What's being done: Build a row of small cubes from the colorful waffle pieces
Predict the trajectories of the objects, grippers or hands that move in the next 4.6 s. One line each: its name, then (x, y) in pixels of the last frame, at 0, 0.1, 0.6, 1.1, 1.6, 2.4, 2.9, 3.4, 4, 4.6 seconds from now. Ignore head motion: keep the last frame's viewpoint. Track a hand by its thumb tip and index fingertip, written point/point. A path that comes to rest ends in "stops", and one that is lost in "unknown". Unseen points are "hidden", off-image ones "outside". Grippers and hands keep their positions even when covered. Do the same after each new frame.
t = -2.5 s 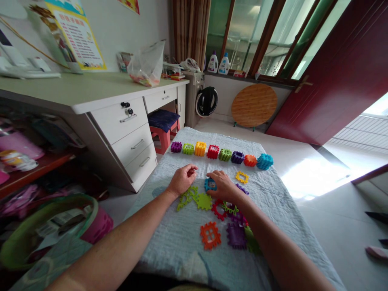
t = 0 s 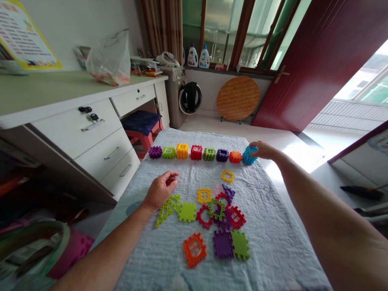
yellow square frame piece: (228, 176) (228, 176) (228, 176) (229, 175) (222, 178) (207, 192) (204, 189) (216, 176) (219, 178) (218, 180)
yellow square window piece: (204, 196) (204, 196) (204, 196) (204, 196) (204, 196) (204, 196) (203, 191) (216, 179) (218, 180) (219, 182)
right hand: (251, 155)/(248, 147) (251, 155)/(248, 147) (252, 154)/(253, 142) (227, 178)/(226, 171) (222, 176)/(220, 169) (206, 200)/(207, 191) (200, 199)/(204, 191) (213, 182)/(213, 171) (216, 183)/(218, 175) (216, 186)/(217, 177)

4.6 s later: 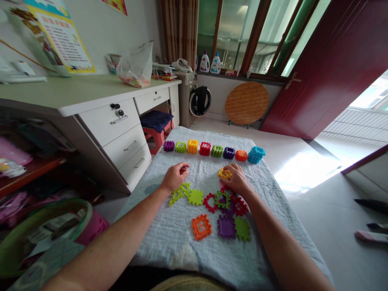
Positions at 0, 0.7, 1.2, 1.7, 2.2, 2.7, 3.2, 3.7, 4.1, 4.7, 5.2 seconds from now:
yellow square frame piece: (224, 174) (214, 175) (214, 175) (215, 175) (193, 141) stops
yellow square window piece: (224, 175) (214, 177) (213, 178) (215, 177) (193, 143) (194, 142) hidden hidden hidden hidden hidden
lime green solid square piece: (196, 197) (196, 197) (196, 197) (196, 197) (196, 197) (196, 197) (196, 197) (196, 197) (197, 196) (193, 183) (194, 184)
left hand: (188, 172)/(190, 168) (188, 172)/(190, 168) (212, 183)/(215, 170) (213, 183)/(214, 174) (189, 146)/(192, 139) (191, 144)/(194, 140) (196, 147)/(199, 132) (197, 207)/(206, 188) (193, 204)/(199, 190) (190, 188)/(196, 169) (183, 202)/(188, 176)
right hand: (222, 178)/(223, 171) (213, 182)/(214, 169) (221, 175)/(224, 161) (231, 172)/(233, 164) (232, 173)/(232, 165) (232, 174)/(231, 167) (232, 174)/(231, 167) (231, 175)/(229, 174) stops

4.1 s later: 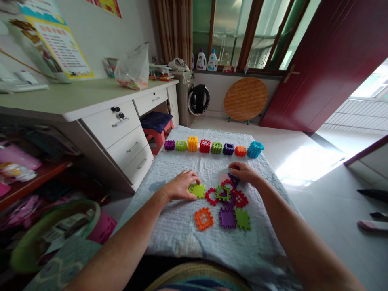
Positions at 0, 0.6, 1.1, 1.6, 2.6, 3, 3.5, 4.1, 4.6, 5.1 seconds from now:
lime green solid square piece: (198, 191) (194, 179) (195, 180) (195, 176) (182, 151) (177, 143) (183, 142) stops
left hand: (195, 199)/(200, 185) (192, 184)/(196, 166) (185, 197)/(189, 173) (183, 181)/(188, 177) unknown

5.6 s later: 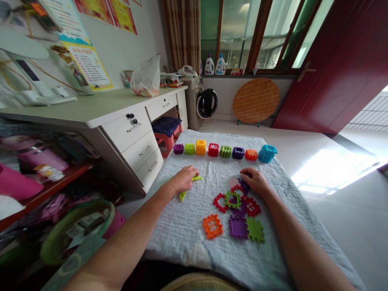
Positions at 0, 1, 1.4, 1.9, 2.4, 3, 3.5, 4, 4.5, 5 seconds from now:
lime green triangle piece: (196, 178) (193, 179) (193, 179) (193, 179) (193, 179) (196, 177) (197, 178) (194, 173) (190, 144) (191, 145)
lime green triangle piece: (182, 195) (180, 188) (176, 185) (175, 194) (179, 192) hidden hidden (192, 174) (189, 146) (190, 147)
left hand: (189, 180)/(198, 177) (174, 197)/(183, 187) (176, 182)/(180, 179) (170, 200)/(185, 188) (177, 196)/(180, 191) (193, 181)/(195, 176) (194, 181)/(197, 177) (192, 177)/(193, 172) (187, 147)/(187, 144) (187, 147)/(192, 145)

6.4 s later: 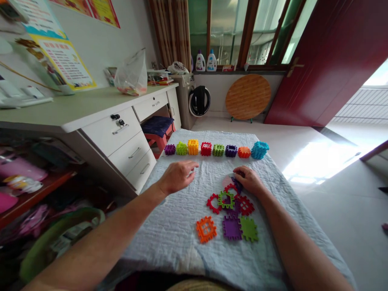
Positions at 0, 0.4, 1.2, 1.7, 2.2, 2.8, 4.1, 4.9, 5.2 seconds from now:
green square frame piece: (226, 200) (226, 200) (211, 179) (212, 173) (219, 177) (221, 173) (216, 170) (220, 146) (219, 147)
left hand: (194, 173)/(198, 167) (228, 214)/(232, 190) (211, 179)/(212, 185) (205, 183)/(205, 171) (213, 189)/(215, 178) (213, 189)/(214, 183) (213, 176)/(216, 167) (217, 151)/(220, 143) (217, 152)/(220, 144)
right hand: (236, 175)/(233, 173) (236, 176)/(234, 173) (232, 182)/(229, 179) (230, 180)/(227, 178) (224, 182)/(224, 177) (223, 178)/(223, 178) (236, 174)/(233, 175) stops

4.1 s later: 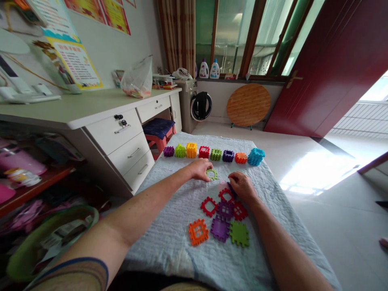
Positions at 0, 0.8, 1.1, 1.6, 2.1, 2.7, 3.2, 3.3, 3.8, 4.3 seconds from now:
green square frame piece: (212, 174) (217, 150) stops
red square piece with round hole: (209, 206) (209, 206) (209, 206) (209, 206) (209, 206) (209, 201) (204, 190) (205, 190) (205, 190) (204, 187)
dark purple triangle piece: (231, 190) (231, 190) (231, 190) (231, 190) (231, 190) (233, 185) (234, 185) (234, 185) (228, 200) (230, 184)
purple square window piece: (226, 209) (226, 209) (226, 209) (226, 209) (226, 209) (226, 209) (226, 209) (226, 209) (226, 209) (230, 185)
left hand: (209, 179)/(212, 171) (214, 155)/(218, 147) (214, 156)/(217, 148) (215, 158)/(218, 148) (213, 212)/(219, 197) (211, 212)/(214, 200) (208, 197)/(208, 189) (207, 197)/(209, 188) (207, 196)/(208, 189) (221, 234)/(223, 211)
right hand: (231, 179)/(228, 180) (233, 179)/(229, 180) (233, 179)/(229, 180) (234, 179)/(230, 179) (233, 180)/(230, 178) (231, 188)/(229, 182) (234, 186)/(232, 182) (232, 187)/(230, 183) (226, 201)/(226, 202) (227, 184)/(228, 185)

